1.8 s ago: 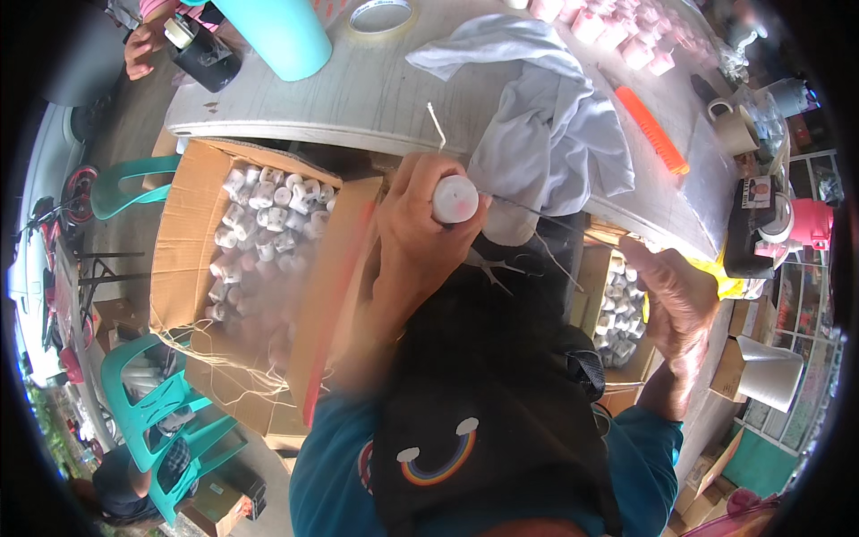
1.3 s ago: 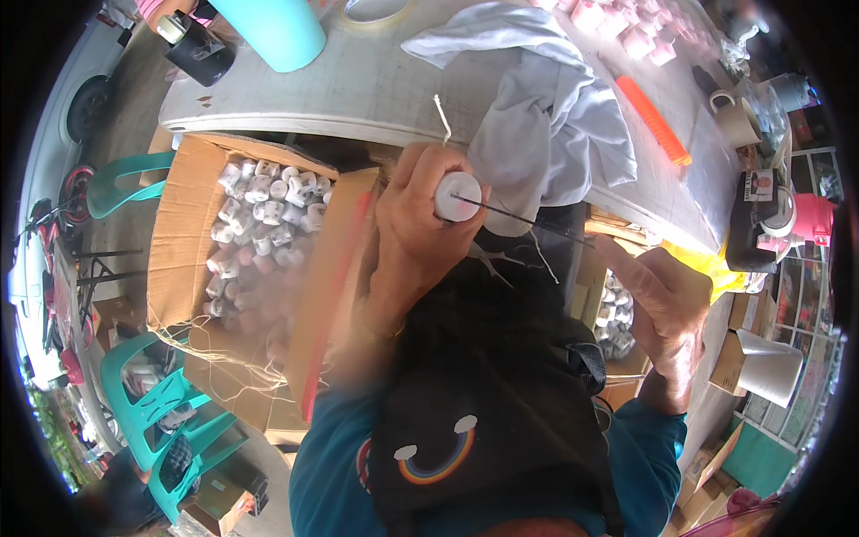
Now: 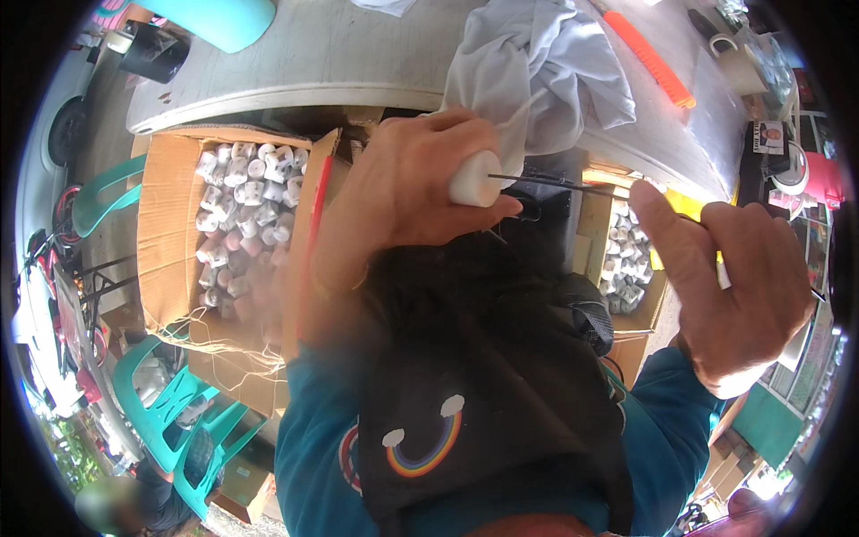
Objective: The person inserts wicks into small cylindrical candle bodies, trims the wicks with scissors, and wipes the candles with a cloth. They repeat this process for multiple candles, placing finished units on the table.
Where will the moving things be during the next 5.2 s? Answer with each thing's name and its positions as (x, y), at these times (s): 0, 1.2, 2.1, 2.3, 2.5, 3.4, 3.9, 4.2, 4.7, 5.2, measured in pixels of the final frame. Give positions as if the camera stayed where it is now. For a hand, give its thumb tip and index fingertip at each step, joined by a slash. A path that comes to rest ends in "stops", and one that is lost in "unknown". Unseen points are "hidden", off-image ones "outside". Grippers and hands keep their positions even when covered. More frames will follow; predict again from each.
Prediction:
small white and pink candle: (475, 180) (443, 176) (451, 138) (451, 131) (449, 121) (454, 124) (450, 125) (441, 122) (440, 121) (453, 121)
thin metal rod: (564, 185) hidden (697, 106) stops
white wick string: (498, 236) (519, 209) (549, 213) (518, 208) (513, 209) (544, 178) (546, 178) (531, 166) (540, 171) (539, 163)
left hand: (508, 205)/(490, 166) (483, 221)/(481, 200) (381, 98)/(468, 99) (379, 98)/(446, 78) (387, 93)/(450, 76) (411, 98)/(428, 69) (426, 121)/(416, 73) (421, 124)/(402, 75) (411, 118)/(401, 73) (442, 130)/(409, 72)
right hand: (659, 227)/(628, 188) (676, 79)/(664, 55) (578, 151)/(575, 130) (527, 172)/(527, 152) (520, 175)/(520, 156) (517, 165)/(520, 153) (503, 160)/(517, 154) (493, 169)/(505, 148) (497, 166)/(512, 152) (506, 157)/(515, 143)

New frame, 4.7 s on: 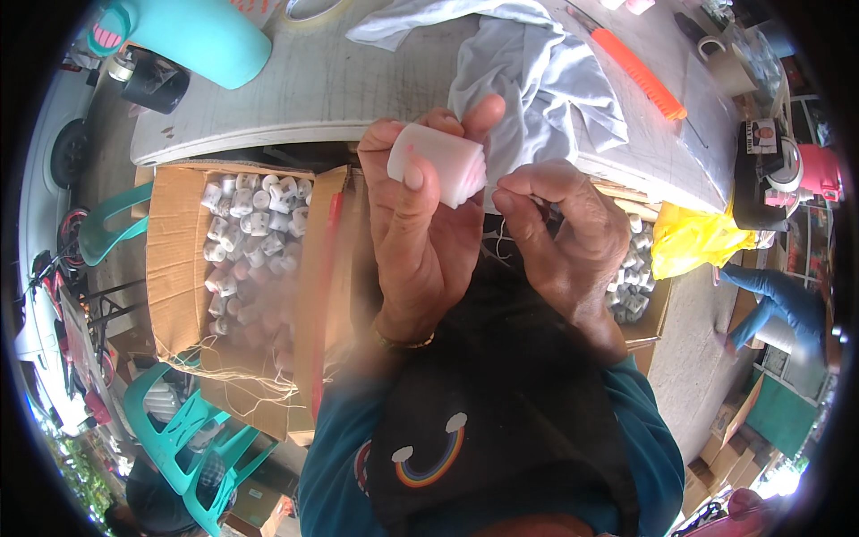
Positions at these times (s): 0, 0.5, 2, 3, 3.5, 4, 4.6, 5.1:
small white and pink candle: (439, 164) (451, 164) (452, 168) (462, 167) (461, 167) (457, 166) (452, 161) (448, 161)
white wick string: (537, 203) (535, 195) (515, 233) (512, 233) (511, 232) (510, 231) (521, 191) (510, 230)
left hand: (411, 164)/(399, 116) (441, 175)/(407, 116) (450, 183)/(412, 119) (457, 178)/(422, 116) (454, 176)/(424, 117) (443, 176)/(416, 117) (449, 174)/(407, 120) (439, 174)/(401, 117)
right hand: (496, 200)/(509, 187) (504, 190)/(511, 177) (511, 197)/(523, 184) (523, 193)/(526, 192) (516, 197)/(523, 189) (504, 190)/(519, 182) (490, 192)/(505, 172) (499, 181)/(512, 174)

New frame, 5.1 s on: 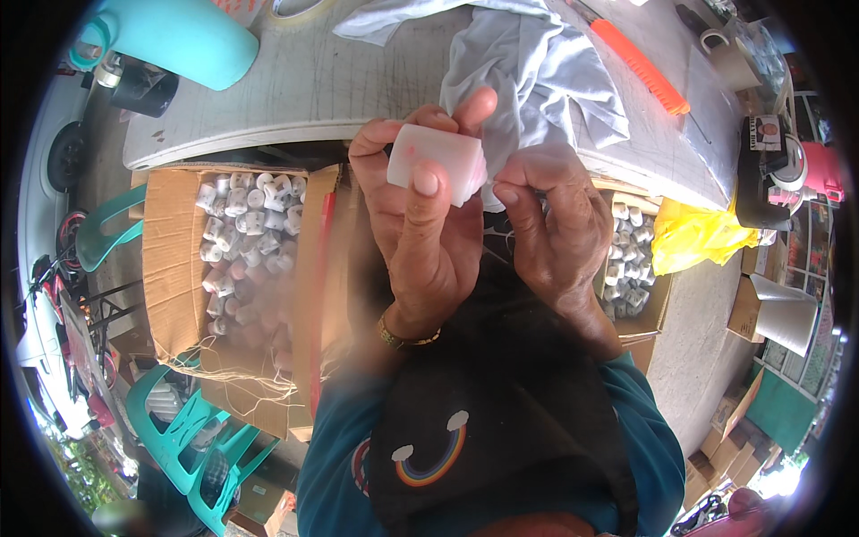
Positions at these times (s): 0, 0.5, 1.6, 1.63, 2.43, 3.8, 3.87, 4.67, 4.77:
small white and pink candle: (438, 162) (450, 167) (506, 210) (502, 201) (349, 139) (348, 144) (348, 145) (410, 162) (410, 159)
thin metal rod: (690, 114) (690, 114) (676, 101) (677, 95) (515, 210) (452, 197) (452, 197) (470, 217) (463, 218)
white wick string: (505, 232) (507, 233) (524, 259) (520, 249) (425, 184) (430, 182) (429, 183) (468, 201) (458, 216)
left hand: (428, 177)/(388, 116) (453, 188)/(406, 122) (514, 195)/(495, 123) (512, 194)/(493, 119) (302, 126)/(327, 100) (305, 131)/(326, 107) (305, 131)/(325, 106) (386, 132)/(407, 87) (417, 124)/(432, 102)
right hand: (494, 181)/(507, 174) (492, 184)/(503, 172) (687, 101)/(685, 94) (690, 101)/(688, 93) (559, 251)/(538, 210) (554, 268)/(517, 223) (555, 268)/(516, 223) (498, 241)/(474, 225) (494, 242)/(470, 231)

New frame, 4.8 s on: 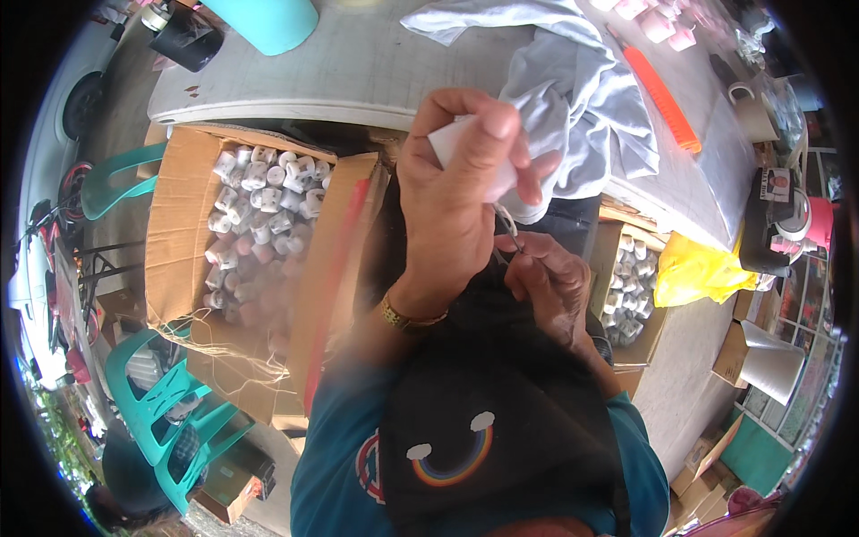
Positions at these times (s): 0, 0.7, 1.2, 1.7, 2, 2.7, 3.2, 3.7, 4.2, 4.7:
small white and pink candle: (472, 157) (521, 208) (450, 168) (421, 144) (432, 152) (435, 151) (457, 164) (508, 210) (542, 254) (367, 159)
thin metal rod: (506, 223) (497, 225) (491, 226) (472, 193) (477, 192) (478, 187) (494, 206) (477, 213) (460, 221) (444, 228)
white wick string: (509, 219) (514, 223) (517, 226) (481, 185) (488, 230) (499, 177) (497, 227) (493, 228) (490, 229) (486, 231)
left hand: (491, 125)/(498, 109) (565, 204)/(549, 191) (437, 121)/(455, 123) (367, 110)/(408, 99) (385, 119)/(423, 105) (401, 115)/(423, 100) (461, 136)/(461, 117) (538, 211)/(527, 172) (565, 258)/(560, 215) (296, 103)/(341, 107)
right hand: (521, 253)/(500, 238) (532, 264)/(511, 257) (504, 258)/(488, 246) (528, 254)/(490, 199) (528, 254)/(494, 196) (529, 247)/(497, 188) (515, 246)/(497, 208) (517, 268)/(500, 253) (530, 282)/(516, 269) (487, 270)/(475, 239)

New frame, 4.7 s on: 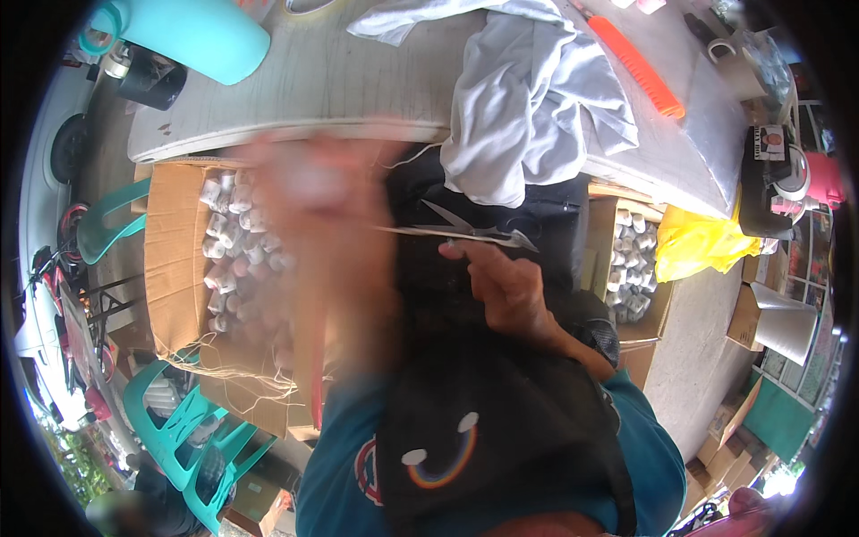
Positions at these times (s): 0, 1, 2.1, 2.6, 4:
small white and pink candle: (319, 180) (410, 140) (426, 159) (408, 151) hidden
thin metal rod: (416, 232) (688, 108) stops
white wick string: (450, 234) (466, 179) (520, 188) (535, 179) (621, 191)
left hand: (241, 140)/(288, 133) (406, 141)/(397, 104) (400, 177)/(410, 107) (387, 169)/(378, 106) (459, 223)/(450, 225)
right hand: (471, 268)/(452, 239) (481, 218)/(467, 194) (491, 192)/(504, 174) (509, 182)/(529, 165) (686, 173)/(672, 149)

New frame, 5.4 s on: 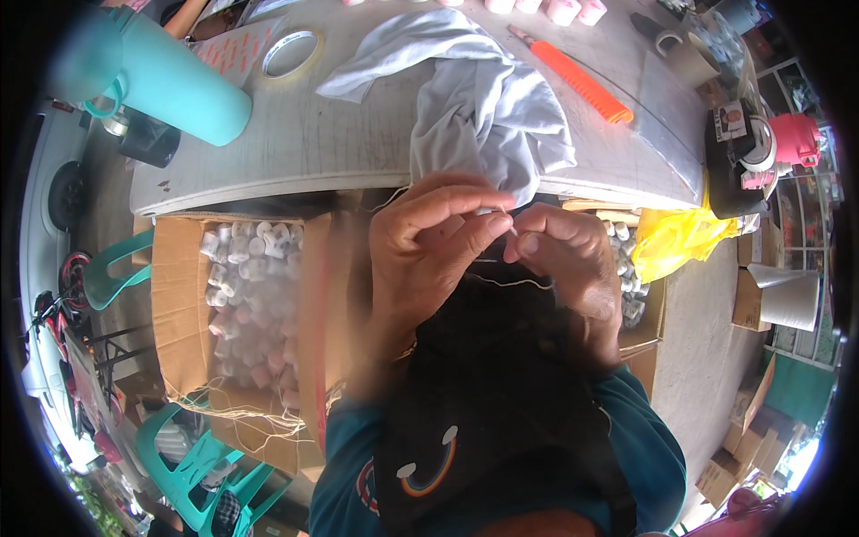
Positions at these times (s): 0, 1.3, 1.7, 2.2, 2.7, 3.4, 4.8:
small white and pink candle: hidden (425, 199) (427, 197) (422, 199) (423, 200) (406, 199) (410, 204)
white wick string: (511, 231) (501, 235) (505, 230) (502, 232) (502, 232) (474, 246) (485, 222)
left hand: (501, 226)/(500, 199) (370, 179)/(396, 150) (379, 178)/(392, 147) (380, 187)/(383, 152) (386, 193)/(382, 154) (383, 201)/(360, 156) (393, 210)/(363, 158)
right hand: (518, 232)/(510, 250) (480, 234)/(486, 224) (474, 227)/(481, 214) (469, 224)/(479, 213) (468, 222)/(480, 212) (471, 228)/(481, 204) (468, 224)/(472, 208)

